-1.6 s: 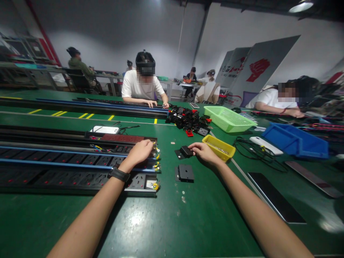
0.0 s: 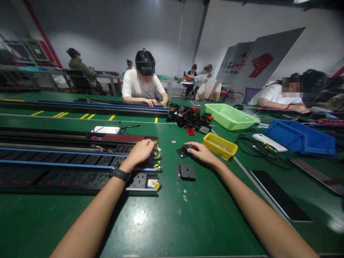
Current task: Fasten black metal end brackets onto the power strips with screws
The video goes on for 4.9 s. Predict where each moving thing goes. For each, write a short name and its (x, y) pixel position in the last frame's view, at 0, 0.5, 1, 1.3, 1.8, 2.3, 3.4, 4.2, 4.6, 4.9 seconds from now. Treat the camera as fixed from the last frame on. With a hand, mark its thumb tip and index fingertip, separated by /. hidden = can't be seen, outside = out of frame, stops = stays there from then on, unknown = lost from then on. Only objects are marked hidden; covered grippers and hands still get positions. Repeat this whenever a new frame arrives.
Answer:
black metal end bracket: (184, 151) (185, 152) (191, 152) stops
left hand: (152, 144)/(150, 151) (152, 144)/(150, 151) (152, 143)/(151, 150) (152, 144)/(150, 150) (152, 144)/(151, 151) (168, 162)/(164, 168) (184, 164)/(184, 164) (189, 163)/(180, 166) (192, 167)/(182, 168) (186, 151)/(176, 157)
right hand: (188, 150)/(184, 145) (189, 150)/(184, 145) (196, 151)/(193, 147) (195, 152)/(194, 148) (195, 149)/(194, 145) (196, 166)/(195, 166) (198, 162)/(187, 161) (204, 153)/(194, 153) (203, 151)/(196, 152) (203, 151)/(197, 150)

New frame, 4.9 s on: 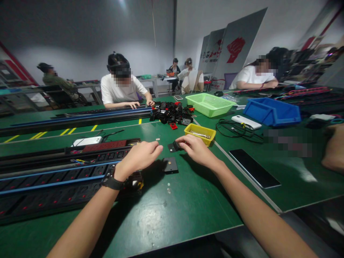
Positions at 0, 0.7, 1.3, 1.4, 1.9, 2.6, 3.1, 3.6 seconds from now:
small metal screw: hidden hidden hidden hidden (168, 159) (178, 156) stops
left hand: (162, 148)/(156, 155) (131, 163)/(136, 162) (138, 161)/(137, 164) (139, 161)/(138, 163) (137, 157)/(136, 158) (147, 170)/(149, 171) (154, 175)/(153, 174) (157, 171)/(154, 174)
right hand: (180, 143)/(176, 144) (180, 150)/(177, 150) (176, 152)/(172, 152) (172, 153)/(169, 153) (171, 155)/(169, 156) (184, 156)/(182, 157) (180, 151)/(176, 150) (158, 178)/(158, 177)

